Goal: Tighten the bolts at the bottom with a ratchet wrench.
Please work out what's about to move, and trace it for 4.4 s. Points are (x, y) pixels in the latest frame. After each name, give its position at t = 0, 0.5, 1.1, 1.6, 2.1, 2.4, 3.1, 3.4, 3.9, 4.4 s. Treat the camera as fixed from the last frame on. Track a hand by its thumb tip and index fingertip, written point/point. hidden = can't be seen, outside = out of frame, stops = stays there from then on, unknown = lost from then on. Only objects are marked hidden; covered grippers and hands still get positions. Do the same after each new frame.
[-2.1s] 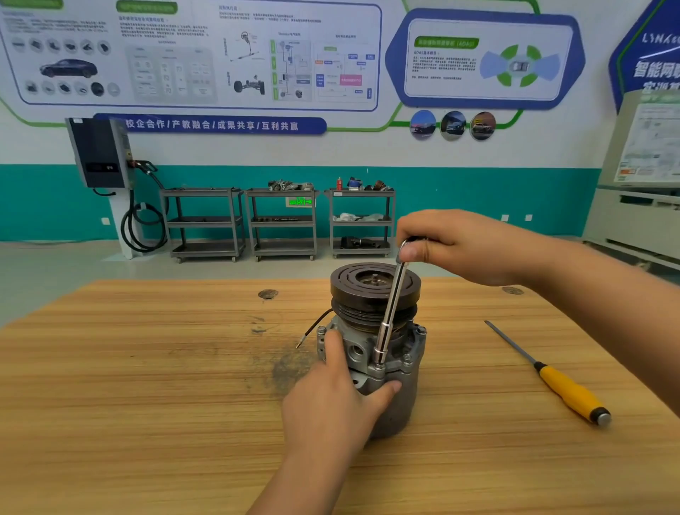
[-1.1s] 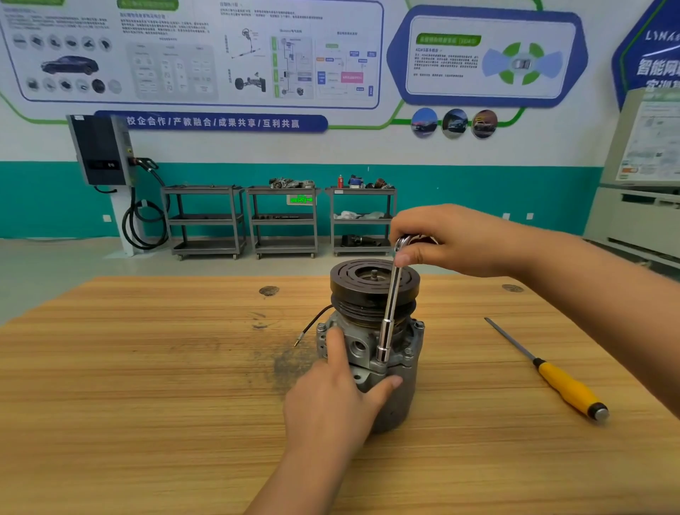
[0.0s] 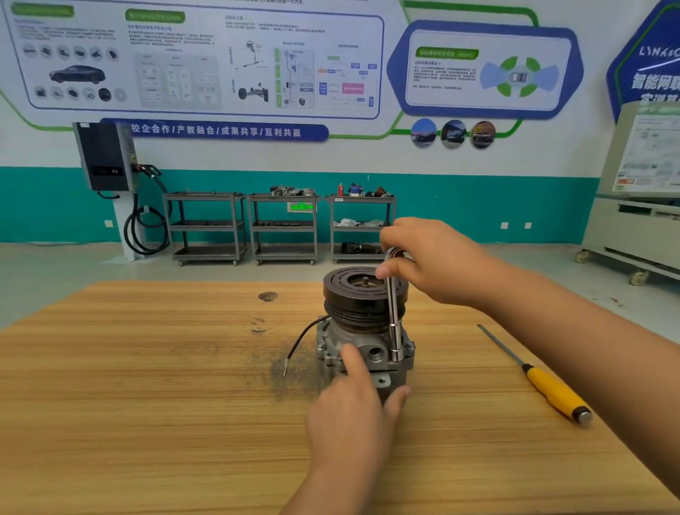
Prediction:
chrome L-shaped socket wrench: (392, 302) (420, 275) (361, 300) (359, 300) (355, 303) (370, 305) (392, 297) (399, 278) (380, 297) (370, 298)
left hand: (410, 377)/(352, 340) (353, 381)/(299, 302) (363, 388)/(315, 311) (366, 391)/(320, 320) (370, 394)/(322, 325) (379, 383)/(305, 326) (397, 371)/(305, 357) (361, 381)/(285, 326) (346, 384)/(305, 300) (342, 377)/(305, 302)
right hand: (365, 265)/(385, 259) (413, 238)/(422, 234) (349, 265)/(359, 259) (351, 264)/(357, 263) (335, 267)/(363, 266) (344, 268)/(379, 266) (367, 253)/(400, 249) (388, 244)/(405, 246) (372, 263)/(388, 263) (348, 264)/(381, 259)

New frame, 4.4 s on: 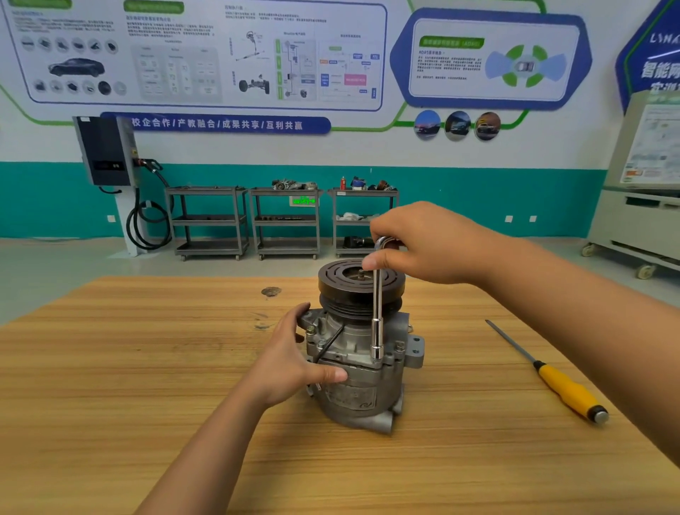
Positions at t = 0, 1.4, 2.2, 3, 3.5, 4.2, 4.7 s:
chrome L-shaped socket wrench: (378, 294) (386, 289) (390, 293) (388, 285) (389, 284) (400, 251) (350, 290)
left hand: (349, 376)/(310, 298) (355, 373)/(296, 305) (352, 375)/(296, 305) (352, 375)/(298, 305) (351, 375)/(299, 307) (360, 378)/(300, 307) (362, 370)/(299, 305)
right hand: (355, 259)/(390, 253) (397, 235)/(366, 243) (365, 217)/(346, 226) (375, 210)/(380, 228) (396, 215)/(384, 232) (426, 171)/(409, 195) (364, 210)/(351, 232)

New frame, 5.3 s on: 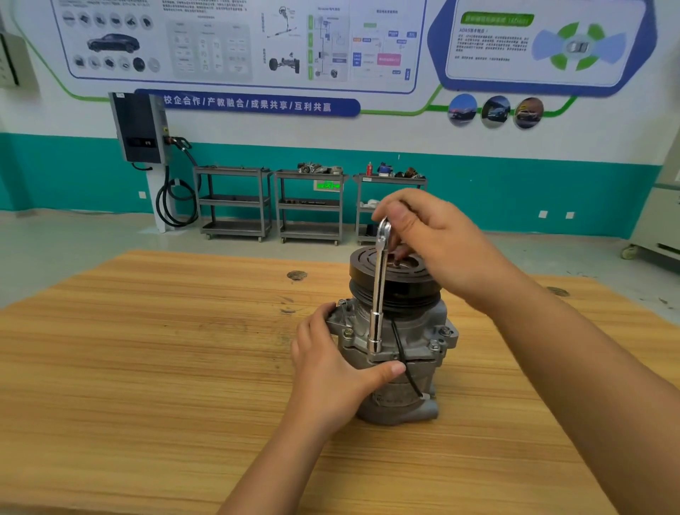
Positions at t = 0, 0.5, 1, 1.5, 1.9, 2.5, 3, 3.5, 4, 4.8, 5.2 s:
grey metal compressor with pulley: (394, 336) (395, 337) (393, 337) (392, 338) (391, 338) (391, 338) (386, 339) (387, 337) (379, 339) (374, 346) (373, 345)
chrome L-shaped socket wrench: (379, 284) (386, 283) (377, 286) (391, 284) (388, 285) (395, 287) (389, 289) (406, 264) (417, 292) stops
left hand: (403, 366)/(334, 294) (404, 365)/(334, 295) (402, 365)/(332, 294) (401, 364)/(330, 295) (401, 363)/(328, 294) (404, 362)/(329, 299) (405, 363)/(328, 301) (388, 357)/(324, 306) (371, 364)/(344, 314) (365, 385)/(324, 282) (361, 384)/(342, 301)
right hand: (383, 201)/(368, 212) (388, 209)/(352, 207) (352, 207)/(327, 194) (408, 210)/(385, 229) (403, 201)/(379, 236) (417, 207)/(378, 245) (390, 220)/(365, 247) (450, 182)/(407, 220) (398, 217)/(405, 254) (403, 212)/(402, 222) (408, 215)/(418, 226)

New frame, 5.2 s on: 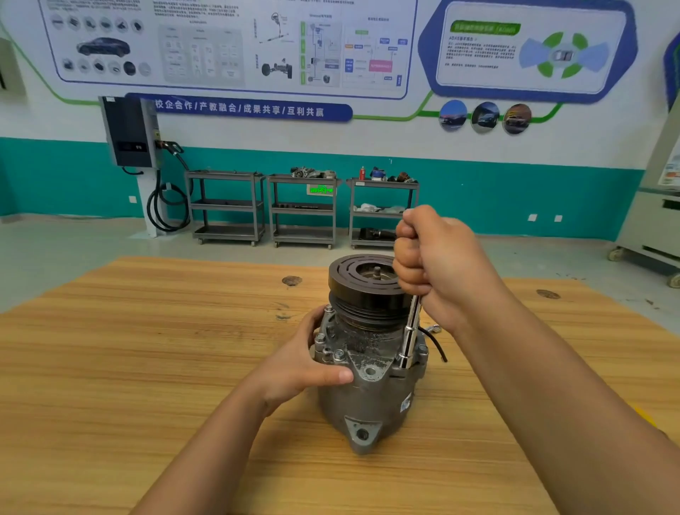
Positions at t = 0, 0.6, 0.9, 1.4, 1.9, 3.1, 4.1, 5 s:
grey metal compressor with pulley: (370, 351) (368, 357) (365, 357) (366, 358) (366, 363) (364, 361) (363, 360) (366, 366)
chrome L-shaped socket wrench: (415, 302) (421, 299) (425, 305) (466, 250) (412, 313) (426, 320) (441, 285) (421, 328)
left hand: (359, 391)/(338, 308) (365, 391)/(322, 307) (374, 397)/(318, 316) (382, 397)/(302, 321) (389, 405)/(301, 329) (412, 397)/(308, 362) (359, 409)/(311, 301) (368, 401)/(305, 308)
right hand: (404, 223)/(413, 235) (405, 211)/(415, 233) (419, 225)/(419, 231) (467, 153)/(467, 178) (401, 209)/(405, 234) (420, 219)/(410, 242) (428, 170)/(434, 204) (383, 211)/(391, 251)

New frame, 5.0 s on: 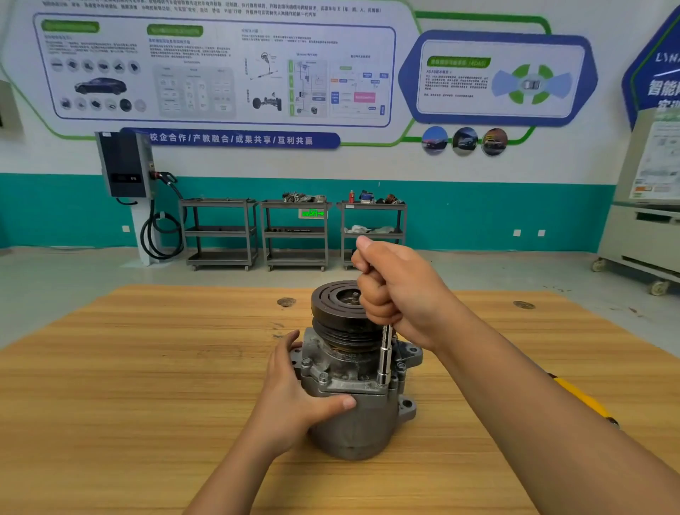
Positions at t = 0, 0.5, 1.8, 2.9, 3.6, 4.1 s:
grey metal compressor with pulley: (353, 371) (353, 369) (353, 370) (352, 367) (353, 369) (367, 344)
chrome L-shaped socket wrench: (387, 328) (382, 333) (465, 361) (479, 383) stops
small chrome combination wrench: (413, 343) (413, 343) (413, 343) (413, 338) (456, 383) (456, 383)
left hand: (355, 400)/(299, 323) (359, 402)/(301, 327) (362, 407)/(307, 338) (368, 426)/(301, 345) (359, 433)/(297, 344) (373, 395)/(319, 320)
right hand: (358, 239)/(366, 270) (353, 242)/(358, 273) (444, 344)/(443, 352) (385, 368)/(384, 374) (410, 411)/(414, 370) (377, 386)/(392, 359)

